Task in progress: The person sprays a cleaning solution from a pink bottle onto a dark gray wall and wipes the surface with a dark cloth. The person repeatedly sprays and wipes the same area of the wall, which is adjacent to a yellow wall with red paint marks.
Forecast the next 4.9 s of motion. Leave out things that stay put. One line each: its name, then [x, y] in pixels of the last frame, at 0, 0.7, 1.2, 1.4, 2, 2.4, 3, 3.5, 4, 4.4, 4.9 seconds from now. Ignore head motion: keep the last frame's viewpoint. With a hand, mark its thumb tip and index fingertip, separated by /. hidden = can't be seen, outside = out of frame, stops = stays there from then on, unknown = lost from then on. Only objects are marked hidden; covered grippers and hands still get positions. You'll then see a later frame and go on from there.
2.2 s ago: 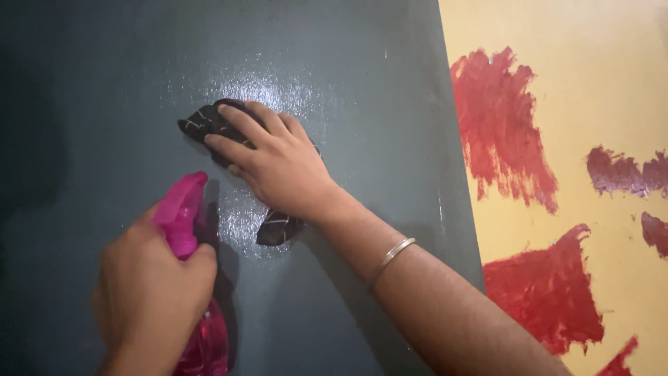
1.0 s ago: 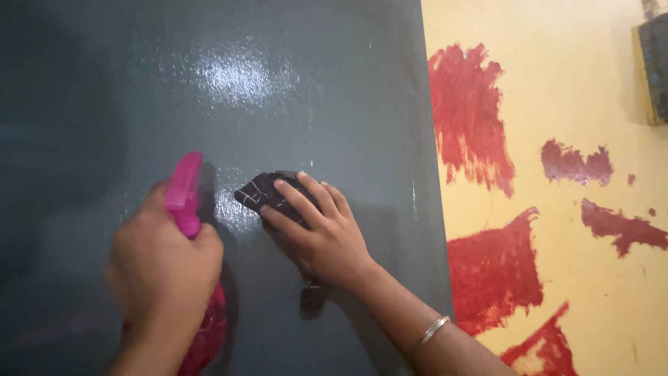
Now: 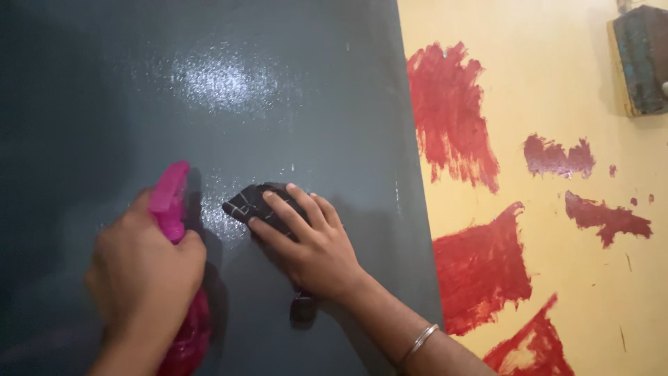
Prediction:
pink spray bottle: [182, 272] [160, 245] [158, 245] [158, 232] [156, 226] [156, 228] [150, 233] [159, 215] stops
dark cloth with white lines: [279, 232] [323, 103] [214, 137] [277, 108] [201, 99] [288, 72] [176, 103] [286, 69] [229, 132] [249, 61] [254, 211]
left hand: [187, 231]/[167, 191] [165, 207]/[142, 180] [171, 205]/[146, 175] [164, 191]/[146, 169] [164, 185]/[138, 160] [159, 190]/[142, 156] [159, 188]/[133, 156] [162, 171]/[145, 150] [168, 170]/[146, 153] [163, 170]/[138, 146] [163, 171]/[141, 147]
right hand: [265, 245]/[255, 221] [314, 103]/[317, 68] [203, 149]/[182, 114] [270, 118]/[258, 83] [182, 105]/[165, 63] [280, 74]/[277, 37] [161, 117]/[131, 80] [280, 76]/[270, 39] [209, 142]/[188, 111] [237, 63]/[226, 23] [252, 230]/[220, 208]

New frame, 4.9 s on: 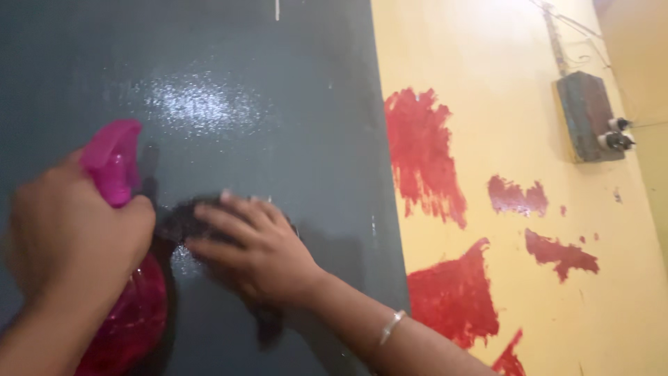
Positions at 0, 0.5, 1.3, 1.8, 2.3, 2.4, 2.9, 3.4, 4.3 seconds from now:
pink spray bottle: [123, 251] [138, 265] [116, 257] [118, 255] [122, 257] [118, 257] [118, 262] [58, 278] [145, 299]
dark cloth with white lines: [230, 247] [309, 147] [313, 119] [223, 74] [256, 134] [298, 117] [201, 104] [142, 233] [276, 223]
left hand: [133, 203]/[111, 176] [151, 227]/[126, 185] [136, 209]/[121, 174] [131, 220]/[100, 214] [133, 217]/[102, 195] [132, 218]/[104, 206] [131, 218]/[99, 189] [75, 226]/[39, 184] [166, 248]/[141, 203]
right hand: [227, 266]/[194, 243] [294, 144]/[302, 111] [308, 115]/[314, 83] [213, 74]/[202, 30] [252, 147]/[236, 115] [294, 119]/[287, 85] [188, 109]/[174, 64] [105, 262]/[84, 227] [278, 235]/[248, 214]

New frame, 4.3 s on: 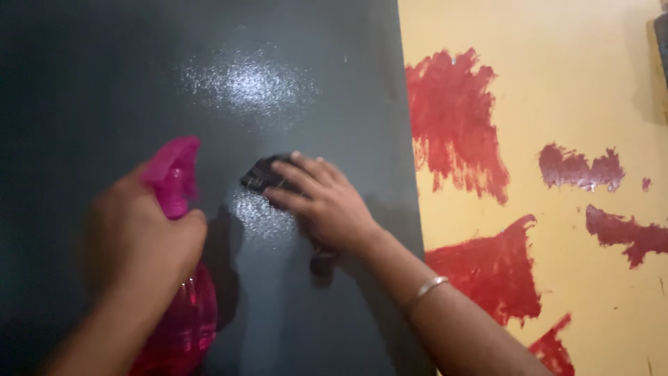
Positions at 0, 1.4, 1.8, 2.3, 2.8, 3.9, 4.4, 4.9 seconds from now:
pink spray bottle: [179, 261] [218, 277] [208, 271] [209, 267] [213, 263] [216, 265] [217, 265] [209, 239]
dark cloth with white lines: [294, 201] [311, 205] [315, 161] [313, 173] [308, 170] [306, 159] [308, 161] [289, 129]
left hand: [194, 221]/[174, 184] [224, 239]/[203, 209] [213, 238]/[192, 202] [213, 235]/[195, 199] [224, 232]/[207, 196] [228, 233]/[212, 198] [226, 232]/[209, 189] [217, 198]/[205, 152]
right hand: [296, 211]/[268, 192] [306, 218]/[284, 202] [306, 168]/[291, 144] [301, 185]/[290, 157] [299, 181]/[283, 155] [298, 168]/[288, 144] [299, 169]/[290, 143] [279, 135]/[272, 102]

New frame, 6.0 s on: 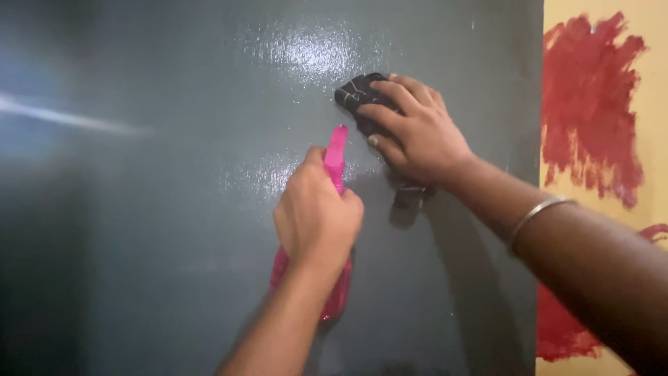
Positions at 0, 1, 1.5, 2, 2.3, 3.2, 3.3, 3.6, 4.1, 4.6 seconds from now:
pink spray bottle: [326, 228] [321, 238] [317, 232] [317, 237] [311, 232] [292, 213] [293, 213] [294, 214] [301, 216] [301, 211]
dark cloth with white lines: [384, 129] [372, 119] [377, 93] [380, 122] [398, 91] [385, 126] [366, 146] [397, 174] [427, 89] [427, 93]
left hand: [342, 189]/[327, 159] [328, 202]/[311, 161] [325, 198]/[303, 160] [323, 203]/[305, 161] [317, 197]/[300, 157] [301, 178]/[284, 136] [301, 176]/[281, 135] [305, 177]/[293, 118] [309, 176]/[302, 143] [307, 175]/[296, 146]
right hand: [373, 143]/[363, 110] [361, 131]/[351, 99] [362, 106]/[356, 70] [370, 136]/[358, 108] [376, 94]/[372, 61] [365, 129]/[365, 95] [349, 158]/[344, 125] [383, 182]/[374, 157] [417, 86]/[427, 55] [417, 88]/[426, 59]

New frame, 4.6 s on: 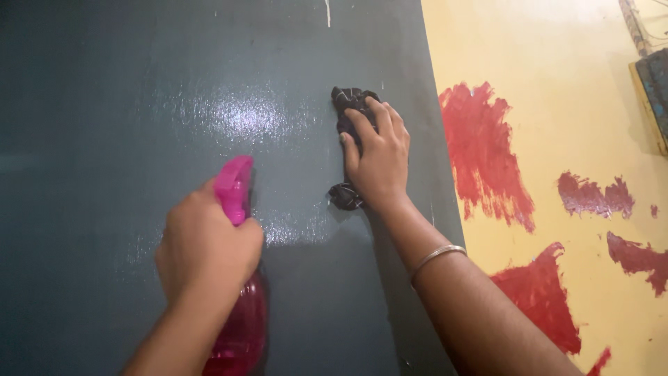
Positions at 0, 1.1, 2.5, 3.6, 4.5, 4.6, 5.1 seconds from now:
pink spray bottle: [236, 267] [228, 270] [254, 260] [228, 281] [203, 288] [205, 289] [211, 290]
dark cloth with white lines: [355, 140] [338, 154] [346, 198] [374, 145] [310, 183] [332, 151] [265, 119]
left hand: [241, 226]/[228, 197] [232, 223]/[219, 203] [271, 215]/[258, 213] [234, 243]/[215, 218] [226, 238]/[195, 208] [227, 239]/[198, 208] [225, 246]/[196, 215]
right hand: [345, 136]/[349, 111] [327, 158]/[323, 130] [336, 215]/[324, 188] [361, 150]/[359, 120] [302, 199]/[280, 177] [321, 164]/[307, 136] [235, 121]/[229, 82]

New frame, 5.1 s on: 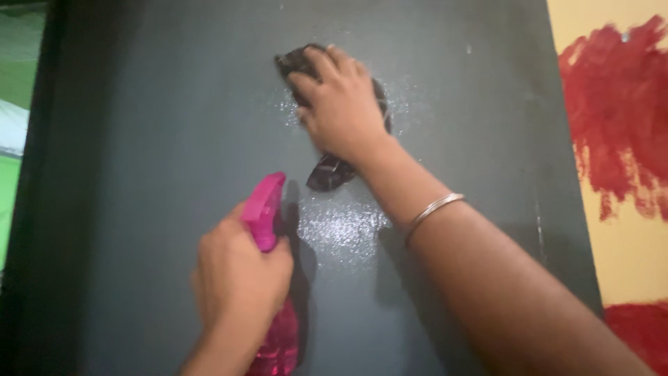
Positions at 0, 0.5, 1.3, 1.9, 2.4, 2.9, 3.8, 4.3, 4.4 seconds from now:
pink spray bottle: [269, 280] [212, 334] [208, 374] [235, 341] [242, 356] [248, 348] [272, 288] [282, 292] [284, 292]
dark cloth with white lines: [330, 109] [275, 210] [349, 345] [349, 256] [407, 371] [435, 262] [452, 188] [489, 325] [490, 268]
left hand: [282, 239]/[260, 208] [232, 276]/[210, 252] [234, 316]/[218, 287] [249, 295]/[232, 267] [255, 309]/[240, 278] [261, 314]/[248, 282] [288, 243]/[267, 229] [296, 243]/[283, 223] [294, 249]/[282, 219]
right hand: [301, 114]/[294, 75] [256, 241]/[234, 213] [363, 363]/[316, 359] [339, 284]/[318, 250] outside [437, 281]/[411, 251] [443, 196]/[436, 158] [478, 320]/[484, 281] [480, 260]/[490, 222]

